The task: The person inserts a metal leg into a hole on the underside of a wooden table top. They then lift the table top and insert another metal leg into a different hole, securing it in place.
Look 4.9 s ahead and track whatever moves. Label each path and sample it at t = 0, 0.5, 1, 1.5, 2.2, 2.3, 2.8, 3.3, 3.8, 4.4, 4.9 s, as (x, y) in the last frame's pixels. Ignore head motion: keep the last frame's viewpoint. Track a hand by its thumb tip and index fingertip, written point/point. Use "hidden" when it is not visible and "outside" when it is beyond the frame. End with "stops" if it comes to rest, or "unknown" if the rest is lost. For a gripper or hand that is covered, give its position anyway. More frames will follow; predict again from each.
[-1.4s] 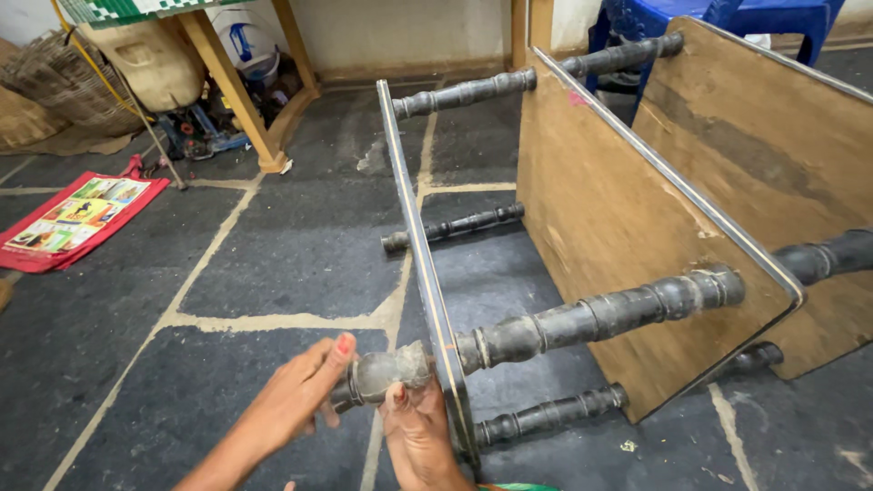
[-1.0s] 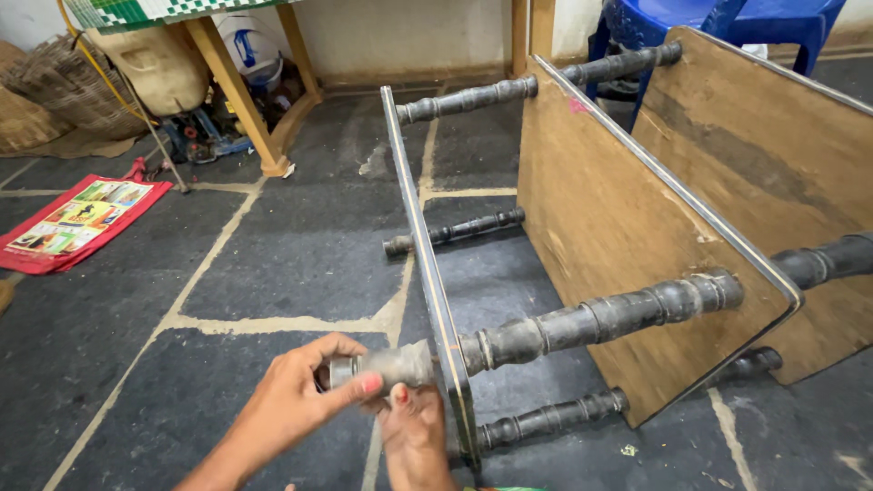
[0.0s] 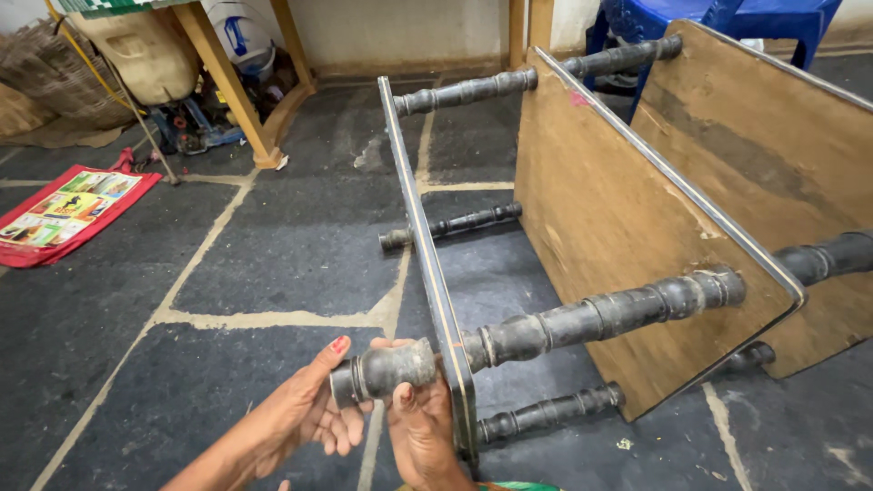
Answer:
short dark grey table foot: (383, 372) (386, 354) (384, 365) (388, 365) (387, 367) (386, 369) (378, 369) (381, 368) stops
left hand: (335, 336)/(361, 408) (356, 350)/(367, 350) (364, 403)/(360, 366) (357, 347)/(375, 373) (375, 406)/(367, 358) (379, 410)/(367, 355) (362, 362)/(380, 359) (375, 366)/(386, 361) (383, 369)/(402, 365) (389, 406)/(389, 341) (398, 382)/(401, 363)
right hand: (403, 385)/(397, 345) (400, 385)/(397, 354) (424, 379)/(422, 335) (426, 374)/(415, 331) (425, 386)/(423, 342) (425, 381)/(424, 339) (401, 399)/(398, 369) (599, 374)/(582, 335) (648, 358)/(631, 304) (616, 287)/(606, 290) (651, 327)/(632, 296)

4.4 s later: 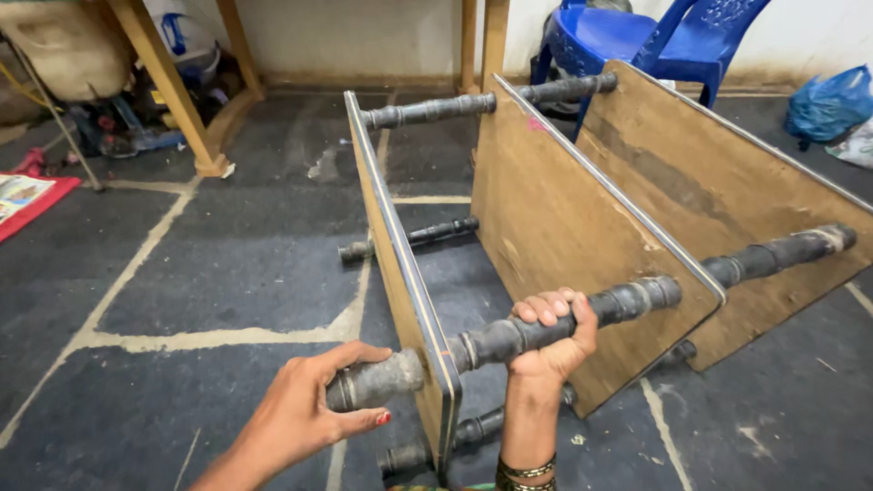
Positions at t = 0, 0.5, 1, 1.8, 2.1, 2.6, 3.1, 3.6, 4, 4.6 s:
short dark grey table foot: (377, 381) (381, 382) (387, 377) (394, 383) (404, 376) (403, 371) (403, 374) stops
left hand: (389, 420)/(383, 357) (397, 396)/(393, 378) (398, 407)/(384, 368) (398, 413)/(386, 364) (388, 400)/(388, 369) (386, 396)/(383, 364) (386, 392)/(385, 368) (389, 403)/(390, 365) (381, 386)/(386, 372) (385, 378)/(390, 364)
right hand: (582, 299)/(572, 302) (616, 333)/(597, 307) (590, 288)/(579, 300) (622, 314)/(609, 318) (605, 304)/(589, 301) (591, 317)/(576, 300) (589, 335)/(578, 294) (600, 348)/(582, 295) (592, 321)/(571, 306) (592, 331)/(573, 302)

